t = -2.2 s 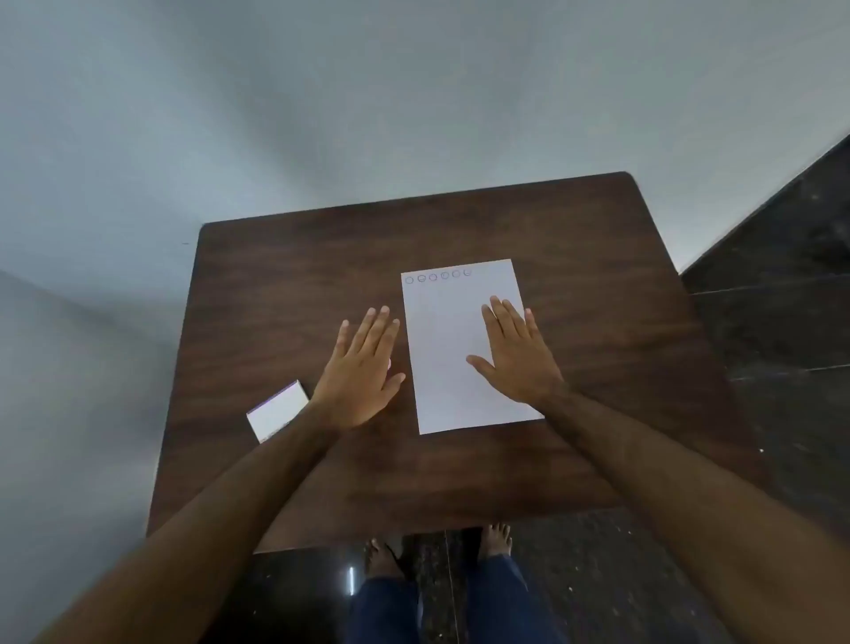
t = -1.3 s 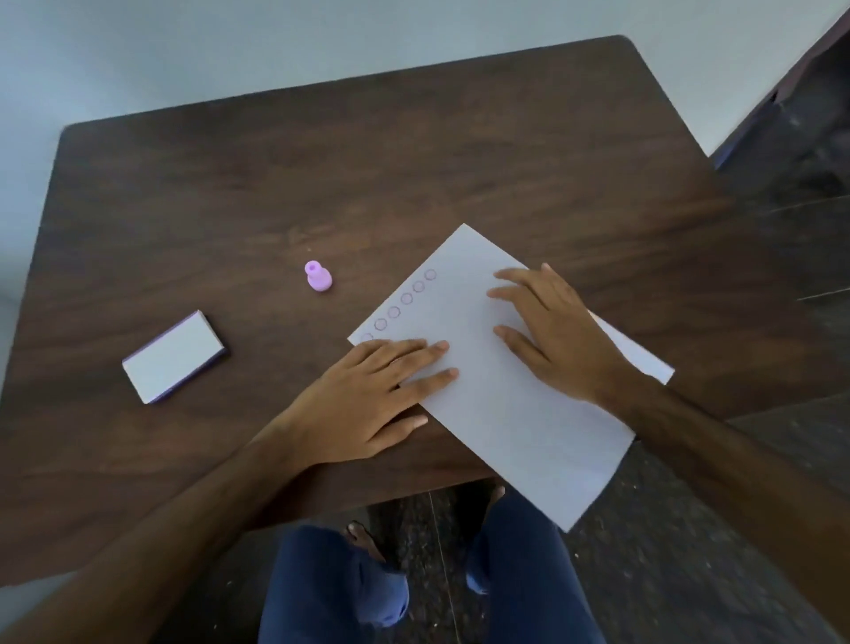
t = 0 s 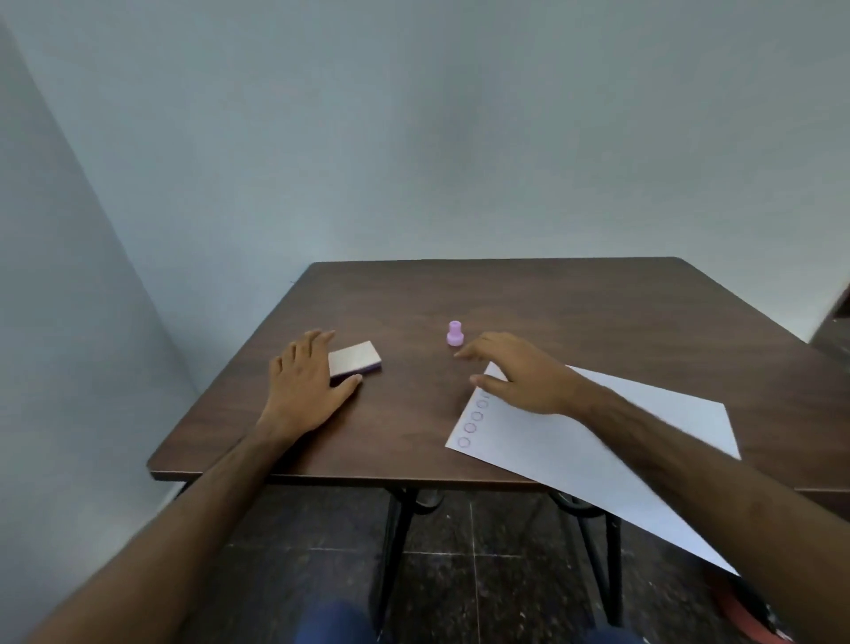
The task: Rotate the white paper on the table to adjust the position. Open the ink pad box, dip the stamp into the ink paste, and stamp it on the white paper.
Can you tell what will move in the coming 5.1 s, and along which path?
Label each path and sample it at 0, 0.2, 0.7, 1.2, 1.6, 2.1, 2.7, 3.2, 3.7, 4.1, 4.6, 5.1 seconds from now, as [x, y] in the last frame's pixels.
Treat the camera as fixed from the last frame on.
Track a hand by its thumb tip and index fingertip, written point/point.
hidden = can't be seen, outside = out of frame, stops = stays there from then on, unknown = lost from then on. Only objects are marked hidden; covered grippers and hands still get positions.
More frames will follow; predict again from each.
purple ink pad base: [356, 368] [360, 370] [425, 402] [424, 392] stops
white ink pad lid: [351, 357] [354, 360] [424, 390] [417, 368] [374, 341] [354, 358] [363, 354] [344, 361] stops
small pink stamp: [456, 332] [456, 332] [456, 332] [456, 332] [456, 332] [456, 332] [441, 323] [445, 334] [447, 337] [469, 317] [469, 317] [456, 333]
pink round stamp cap: [456, 343] [456, 343] [456, 343] [456, 343] [456, 343] [456, 343] [437, 327] [437, 335] [433, 339] [412, 330] [428, 344] [419, 351]
left hand: [356, 377]/[328, 337] [351, 374]/[335, 352] [410, 405]/[416, 370] [410, 399]/[413, 361] [358, 344]/[354, 350] [338, 366]/[328, 360] [365, 346]/[368, 338] [442, 347]/[435, 328] [435, 350]/[427, 337] [416, 334]/[416, 327] [429, 339]/[429, 336] [422, 396]/[414, 343]
right hand: [475, 379]/[461, 360] [432, 370]/[421, 353] [437, 408]/[429, 384] [441, 360]/[427, 361] [390, 318]/[385, 321] [464, 316]/[457, 300] [441, 314]/[443, 315] [451, 328]/[445, 328] [453, 332]/[446, 332] [476, 314]/[468, 313] [475, 315]/[468, 313] [460, 328]/[453, 330]

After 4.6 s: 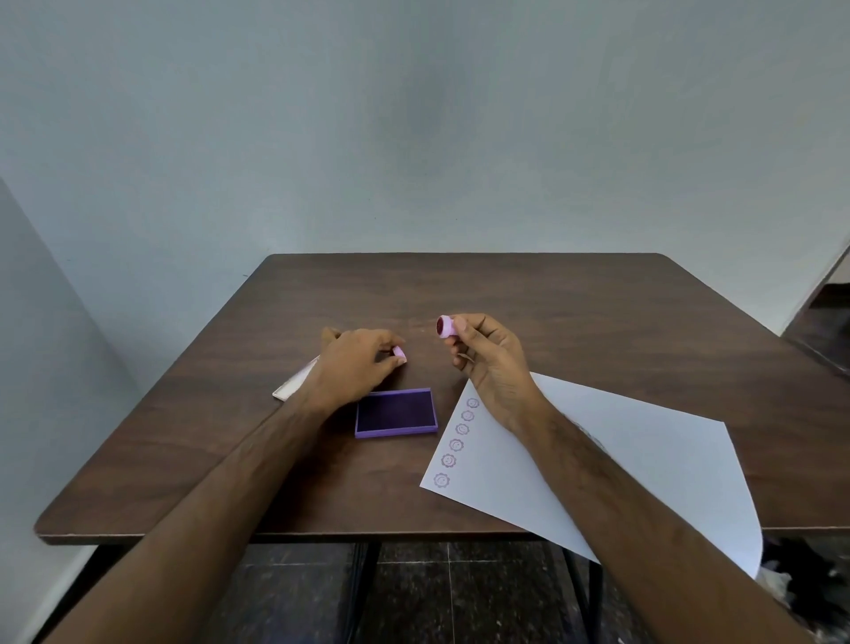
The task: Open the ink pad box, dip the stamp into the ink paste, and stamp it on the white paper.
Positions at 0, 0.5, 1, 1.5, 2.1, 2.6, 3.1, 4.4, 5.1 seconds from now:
purple ink pad base: [396, 413] [396, 412] [393, 415] [392, 417] [392, 416] [392, 418] [392, 419] [355, 400] [355, 400]
small pink stamp: [448, 327] [430, 345] [410, 400] [405, 412] [403, 415] [405, 413] [404, 411] [481, 366] [481, 382]
left hand: [401, 349]/[401, 344] [393, 423]/[383, 358] [393, 431]/[385, 361] [394, 429]/[382, 358] [395, 427]/[383, 358] [394, 429]/[383, 359] [395, 431]/[384, 359] [460, 394]/[455, 390] [454, 401]/[448, 401]
right hand: [455, 325]/[447, 322] [437, 338]/[429, 341] [411, 399]/[422, 393] [409, 409]/[408, 404] [409, 408]/[409, 407] [408, 409]/[407, 404] [405, 413]/[403, 404] [475, 363]/[478, 365] [477, 383]/[477, 382]

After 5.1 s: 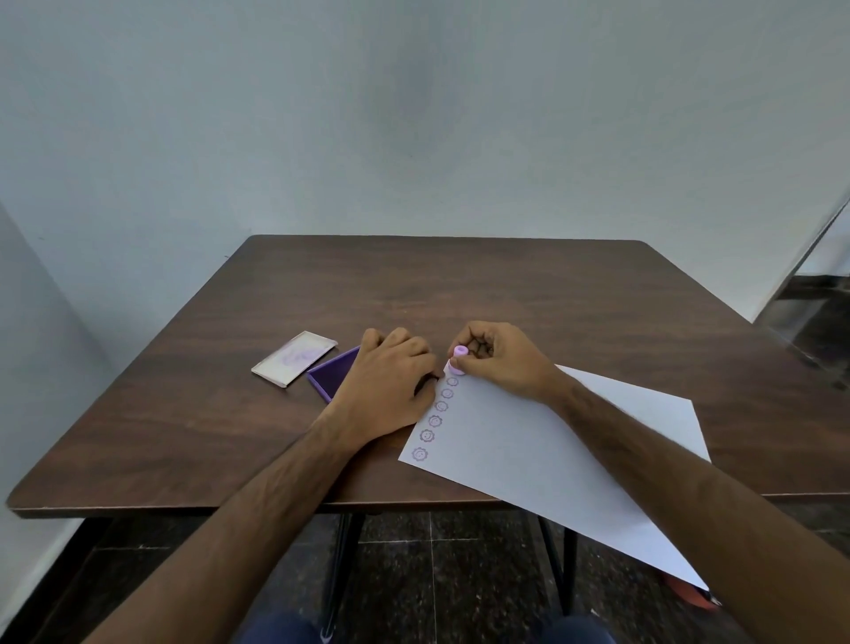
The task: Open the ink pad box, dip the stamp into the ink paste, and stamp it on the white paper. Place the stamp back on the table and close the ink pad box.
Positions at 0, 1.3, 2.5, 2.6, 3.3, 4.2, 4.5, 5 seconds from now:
small pink stamp: [460, 359] [456, 361] [480, 302] [483, 298] [485, 323] [449, 290] [448, 292] [435, 299]
pink round stamp cap: hidden hidden hidden hidden hidden hidden [398, 306] [411, 280]
left hand: [433, 378]/[428, 379] [432, 378]/[426, 381] [437, 381]/[432, 380] [438, 380]/[433, 379] [427, 367]/[434, 359] [393, 330]/[390, 326] [405, 308]/[407, 307] [406, 276]/[407, 269]
right hand: [456, 361]/[457, 360] [450, 365]/[459, 364] [488, 301]/[478, 303] [489, 300]/[478, 299] [492, 318]/[482, 321] [456, 285]/[449, 286] [455, 287]/[446, 287] [441, 294]/[428, 293]

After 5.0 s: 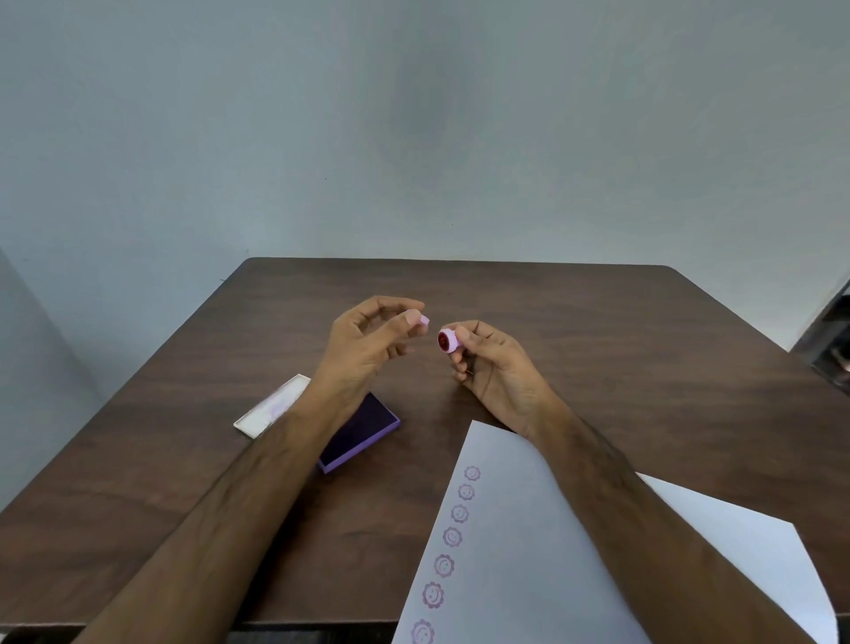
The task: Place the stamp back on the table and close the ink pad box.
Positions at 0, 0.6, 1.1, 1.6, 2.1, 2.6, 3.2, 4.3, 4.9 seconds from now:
white ink pad lid: [274, 406] [274, 406] [274, 406] [274, 406] [274, 406] [274, 406] [284, 411] [292, 376] [343, 402]
small pink stamp: [449, 340] [439, 345] [441, 343] [434, 338] [431, 368] stops
pink round stamp cap: [422, 321] [433, 325] [433, 339] [423, 346] [433, 377] stops
left hand: [416, 317]/[418, 308] [429, 333]/[422, 329] [431, 351]/[428, 324] [436, 347]/[428, 339] [442, 372]/[431, 328] [402, 338]/[395, 313] [247, 410]/[239, 398] [260, 410]/[250, 359] [297, 427]/[319, 395]
right hand: [456, 335]/[442, 335] [443, 349]/[441, 346] [444, 343]/[444, 338] [456, 325]/[437, 333] [434, 357]/[431, 357] [466, 327]/[447, 346] [371, 327]/[367, 333] [339, 350]/[340, 340] [394, 376]/[381, 373]

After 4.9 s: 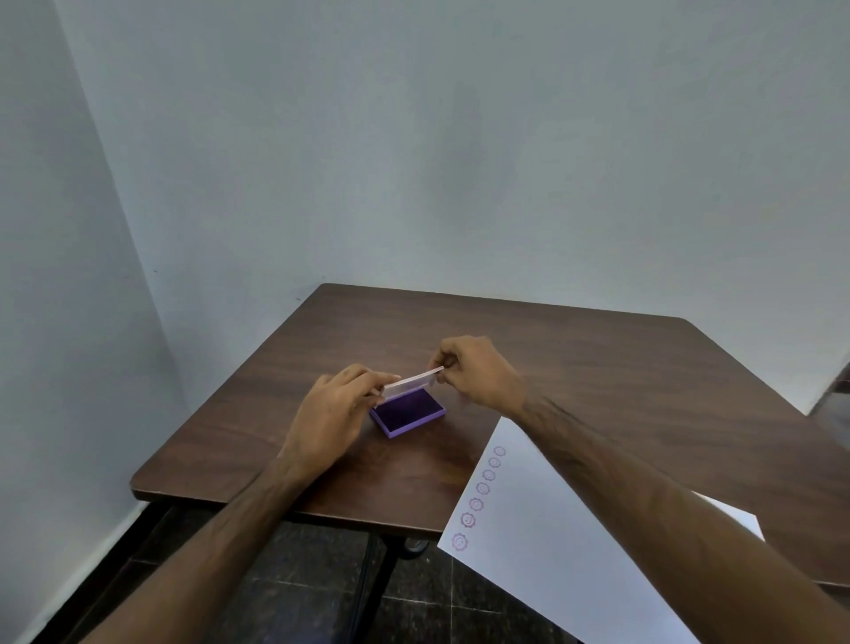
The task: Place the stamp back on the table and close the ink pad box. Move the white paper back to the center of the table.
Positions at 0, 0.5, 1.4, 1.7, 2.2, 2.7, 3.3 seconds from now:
white paper sheet: [591, 538] [591, 538] [591, 538] [591, 538] [591, 538] [604, 544] [561, 441]
white ink pad lid: [409, 385] [411, 387] [406, 410] [403, 409] [402, 404] [396, 393] [388, 397]
left hand: [374, 401]/[393, 379] [375, 408]/[391, 386] [402, 439]/[390, 408] [395, 436]/[386, 414] [393, 429]/[390, 410] [392, 423]/[392, 393] [530, 439]/[528, 410]
right hand: [444, 374]/[435, 371] [442, 379]/[433, 380] [425, 419]/[417, 401] [427, 417]/[414, 399] [433, 407]/[414, 392] [559, 448]/[538, 446] [586, 411]/[585, 394]

